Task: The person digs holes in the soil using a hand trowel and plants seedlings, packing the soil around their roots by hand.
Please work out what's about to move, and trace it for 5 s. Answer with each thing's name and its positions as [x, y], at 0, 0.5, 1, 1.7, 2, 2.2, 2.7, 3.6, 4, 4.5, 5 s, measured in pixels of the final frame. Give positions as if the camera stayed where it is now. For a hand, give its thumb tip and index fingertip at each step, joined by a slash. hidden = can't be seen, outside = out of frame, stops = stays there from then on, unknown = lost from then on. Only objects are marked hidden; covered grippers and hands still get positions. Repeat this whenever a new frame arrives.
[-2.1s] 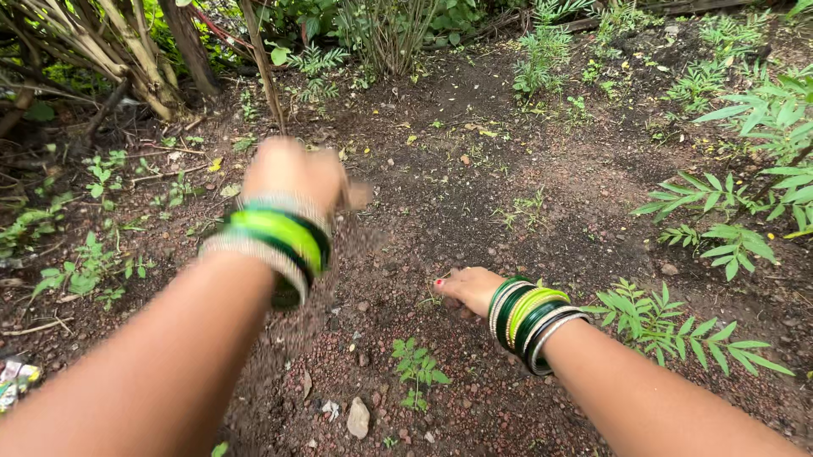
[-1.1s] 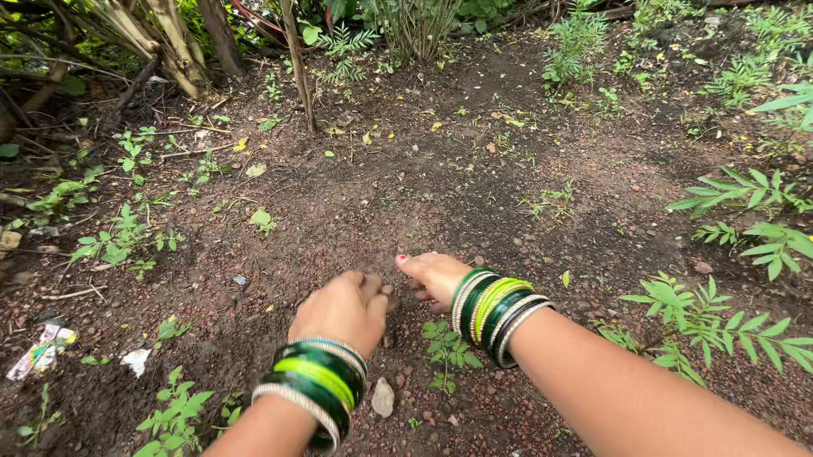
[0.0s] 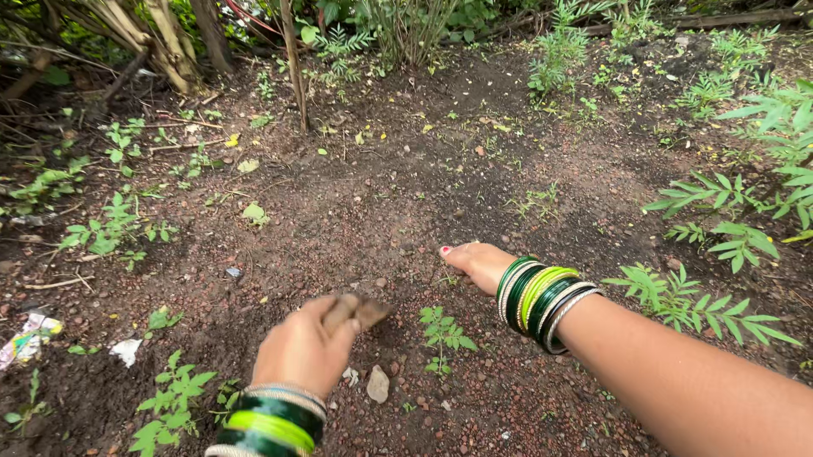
rusty hand trowel with wooden handle: [356, 312] [376, 340] [381, 326] [397, 297] [416, 292] [426, 289] [450, 282] hidden hidden hidden [443, 270]
left hand: [353, 317]/[339, 299] [388, 383]/[388, 360] [393, 368]/[383, 339] [410, 306]/[392, 290] [455, 286]/[440, 291] [470, 270]/[464, 274] [495, 287]/[481, 281] [506, 293]/[495, 297] [482, 268]/[466, 271] [483, 299]/[475, 299] [453, 277]/[435, 272]
right hand: [443, 250]/[449, 252] [460, 276]/[459, 271] [464, 272]/[467, 274] [397, 265]/[395, 282] [430, 256]/[421, 261] [456, 258]/[447, 269] [461, 280]/[454, 286] [472, 296]/[464, 296] [454, 256]/[454, 273] [464, 288]/[458, 297] [432, 257]/[429, 266]

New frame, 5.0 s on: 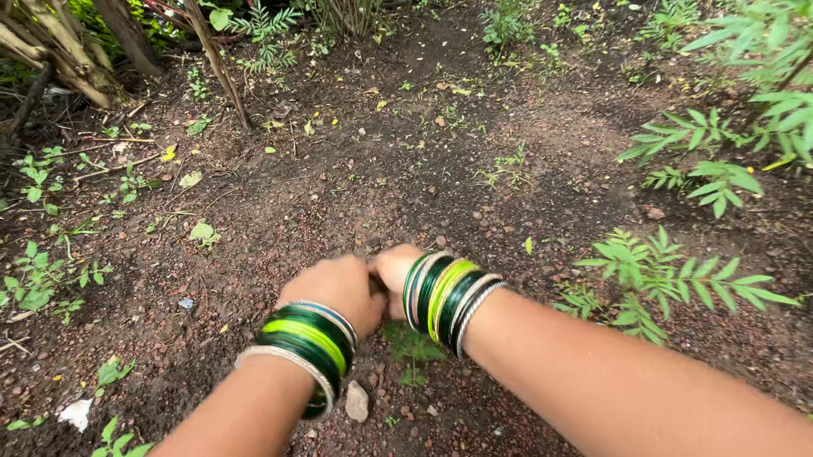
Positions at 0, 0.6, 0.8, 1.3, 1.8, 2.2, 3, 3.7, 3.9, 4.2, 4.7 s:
rusty hand trowel with wooden handle: [376, 282] [367, 319] [375, 305] hidden hidden hidden hidden hidden hidden hidden hidden
left hand: [377, 296]/[360, 290] [388, 350]/[374, 333] [376, 317]/[360, 322] [403, 308]/[398, 317] [394, 316]/[371, 325] [424, 295]/[416, 300] [423, 296]/[406, 302] [424, 300]/[414, 291] [422, 297]/[419, 275] [414, 291]/[411, 286] [450, 287]/[440, 281]
right hand: [369, 265]/[366, 275] [398, 345]/[373, 333] [365, 291]/[366, 304] [396, 290]/[393, 299] [383, 300]/[385, 301] [413, 282]/[419, 281] [410, 293]/[404, 294] [433, 282]/[442, 281] [414, 277]/[431, 286] [411, 285]/[429, 292] [436, 269]/[459, 271]

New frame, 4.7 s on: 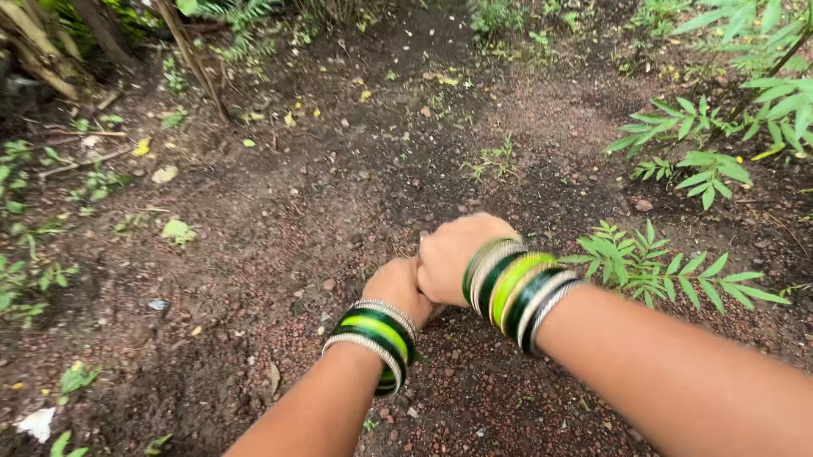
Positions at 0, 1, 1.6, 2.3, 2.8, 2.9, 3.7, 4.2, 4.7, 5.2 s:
left hand: [442, 283]/[431, 277] [417, 294]/[411, 293] [423, 298]/[417, 287] [412, 304]/[412, 297] [412, 303]/[415, 296] [411, 305]/[414, 298] [426, 290]/[423, 287] [416, 297]/[413, 297] [422, 308]/[414, 307] [429, 305]/[422, 296]
right hand: [428, 264]/[451, 266] [416, 285]/[438, 285] [423, 269]/[447, 273] [417, 293]/[437, 293] [421, 288]/[442, 291] [421, 290]/[442, 293] [435, 284]/[453, 289] [427, 285]/[451, 290] [436, 305]/[452, 306] [441, 281]/[464, 281]

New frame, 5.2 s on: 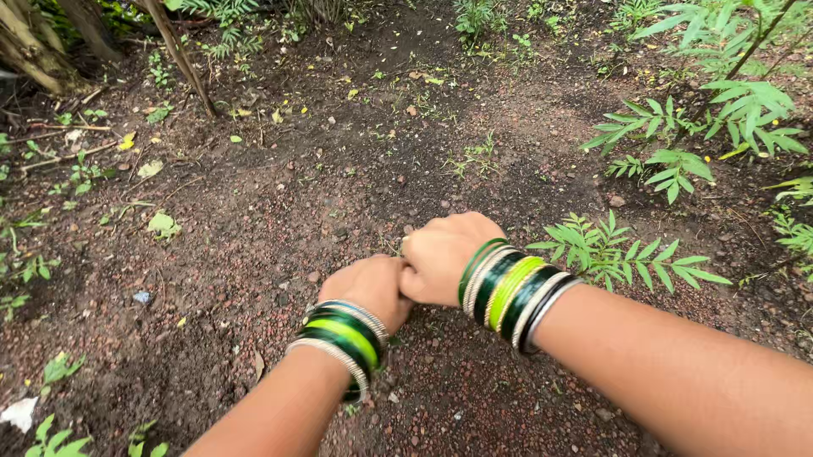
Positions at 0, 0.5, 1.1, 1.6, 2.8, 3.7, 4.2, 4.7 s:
rusty hand trowel with wooden handle: hidden hidden hidden hidden [423, 276] [465, 240] [477, 268] [477, 268]
left hand: [403, 298]/[397, 289] [396, 306]/[394, 307] [400, 278]/[391, 275] [389, 296]/[386, 290] [358, 297]/[355, 276] [322, 294]/[327, 282] [324, 304]/[329, 283] [360, 296]/[345, 264]
right hand: [412, 274]/[435, 274] [415, 300]/[431, 295] [414, 265]/[429, 261] [409, 290]/[427, 289] [434, 274]/[457, 265] [466, 226]/[486, 229] [434, 259]/[442, 227] [360, 274]/[365, 244]

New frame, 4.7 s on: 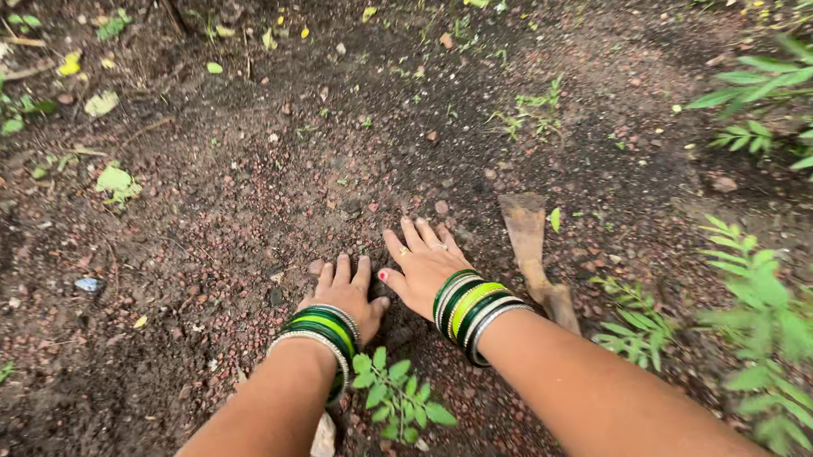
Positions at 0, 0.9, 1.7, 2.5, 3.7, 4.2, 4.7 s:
left hand: [385, 303]/[364, 254] [392, 304]/[374, 263] [385, 297]/[366, 254] [399, 279]/[383, 241] [333, 306]/[341, 273] [374, 293]/[372, 255] [370, 364]/[366, 298]
right hand: [386, 274]/[393, 229] [377, 266]/[388, 229] [372, 261]/[381, 226] [371, 252]/[383, 228] [391, 252]/[381, 253] [382, 293]/[386, 256] [424, 344]/[390, 290]

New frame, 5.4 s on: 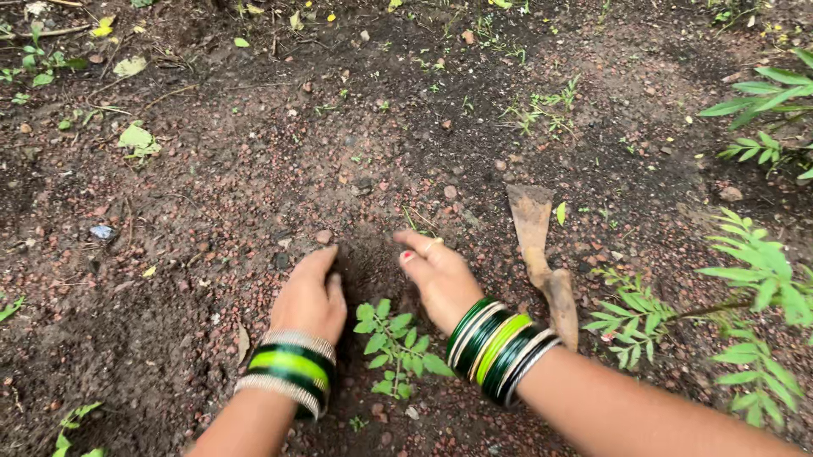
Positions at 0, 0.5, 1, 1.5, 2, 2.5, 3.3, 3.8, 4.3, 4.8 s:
left hand: [331, 274]/[330, 248] [391, 281]/[386, 247] [387, 325]/[392, 303] [382, 351]/[363, 320] [344, 289]/[337, 270] [359, 297]/[366, 275] [391, 273]/[388, 256] [390, 282]/[387, 241] [387, 303]/[391, 267] [385, 343]/[391, 313]
right hand: [405, 262]/[397, 241] [400, 280]/[401, 250] [428, 339]/[405, 297] [418, 362]/[417, 337] [439, 290]/[445, 255] [431, 298]/[418, 283] [416, 265]/[415, 250] [389, 283]/[401, 250] [390, 308]/[396, 283] [412, 343]/[405, 310]

